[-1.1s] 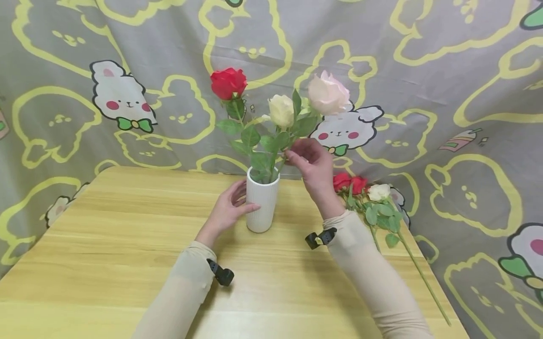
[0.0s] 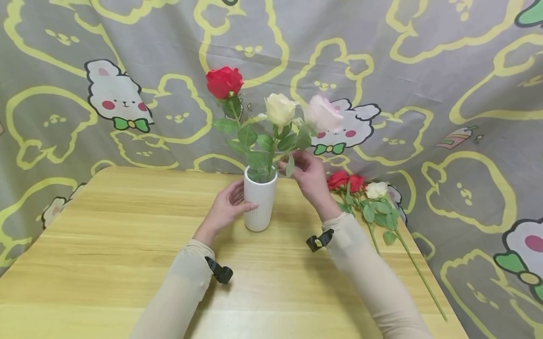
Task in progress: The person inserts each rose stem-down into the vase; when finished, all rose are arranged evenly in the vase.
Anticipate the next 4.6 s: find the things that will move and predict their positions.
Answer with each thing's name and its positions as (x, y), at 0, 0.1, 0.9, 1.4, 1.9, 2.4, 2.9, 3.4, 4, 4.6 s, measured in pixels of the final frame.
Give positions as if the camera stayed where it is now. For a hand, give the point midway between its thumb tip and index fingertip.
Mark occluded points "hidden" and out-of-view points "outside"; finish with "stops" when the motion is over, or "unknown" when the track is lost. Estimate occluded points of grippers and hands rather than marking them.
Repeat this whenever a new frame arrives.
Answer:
pale pink rose: (321, 118) (321, 118) (304, 130) stops
large open red rose: (339, 182) (339, 182) (339, 182) (339, 182) (339, 182) (339, 182) (339, 182) (339, 182) (336, 183) (337, 166)
right hand: (282, 161) (282, 162) (308, 166) (333, 172) (352, 191) (359, 203) (356, 211) (355, 215) (354, 218) (351, 203)

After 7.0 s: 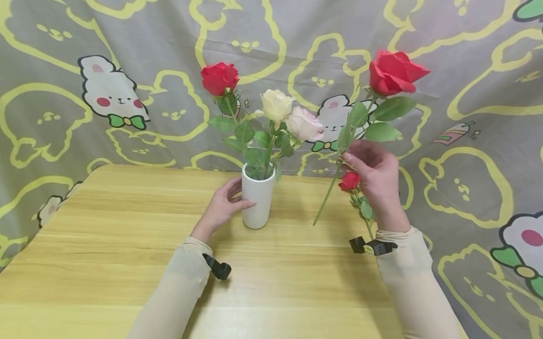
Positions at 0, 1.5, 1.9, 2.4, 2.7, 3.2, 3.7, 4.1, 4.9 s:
large open red rose: (390, 83) (470, 21) (439, 15) (384, 28) (355, 36) (286, 52) (273, 68) (249, 103) (235, 131)
right hand: (347, 151) (355, 105) (332, 97) (300, 108) (285, 117) (264, 135) (257, 141) (253, 155) (249, 172)

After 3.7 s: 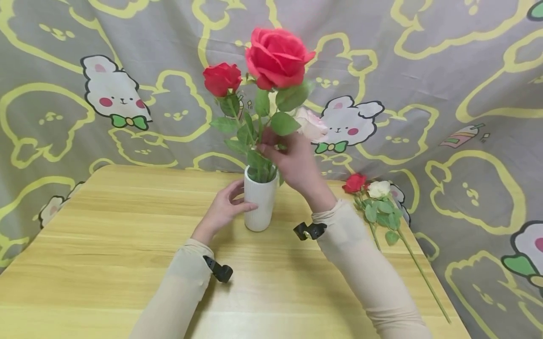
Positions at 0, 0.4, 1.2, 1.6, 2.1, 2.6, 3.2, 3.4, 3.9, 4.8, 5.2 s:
large open red rose: (277, 68) (252, 104) (237, 132) stops
right hand: (260, 143) (256, 157) (252, 174) (260, 172) (279, 173) (302, 172) (339, 182) (349, 187) (372, 202) (375, 222) (372, 226)

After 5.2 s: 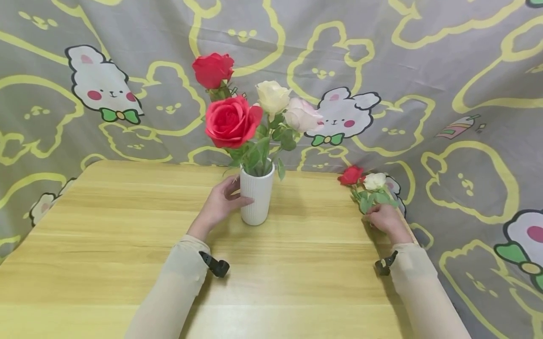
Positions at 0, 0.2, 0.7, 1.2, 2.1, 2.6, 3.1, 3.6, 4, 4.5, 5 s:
red rose: (352, 178) (351, 178) (359, 177) (358, 168) (375, 150) (377, 139) (390, 127) (391, 111) (386, 110) (385, 92) (394, 70)
right hand: (368, 218) (368, 221) (373, 221) (370, 209) (372, 192) (366, 189) (362, 185) (357, 175) (352, 173) (343, 163) (340, 149)

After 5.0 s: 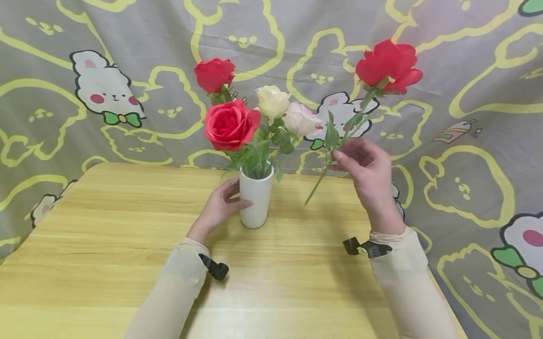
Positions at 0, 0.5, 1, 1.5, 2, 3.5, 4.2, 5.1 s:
red rose: (386, 75) (391, 44) (387, 38) (379, 63) (341, 78) (303, 132) (305, 139) (305, 139)
right hand: (337, 151) (328, 137) (316, 127) (308, 130) (291, 140) (277, 156) (285, 173) (338, 183)

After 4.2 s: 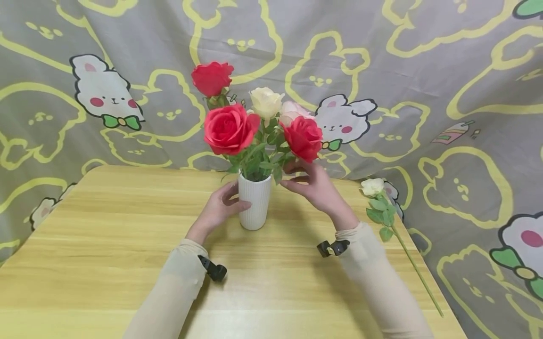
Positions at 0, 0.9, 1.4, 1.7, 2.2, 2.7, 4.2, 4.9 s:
cream white rose: (376, 195) (376, 195) (376, 195) (376, 195) (376, 195) (376, 195) (370, 180) (360, 140)
right hand: (284, 175) (337, 184) (348, 190) (362, 196) (390, 206) (401, 218) (394, 216) (382, 194)

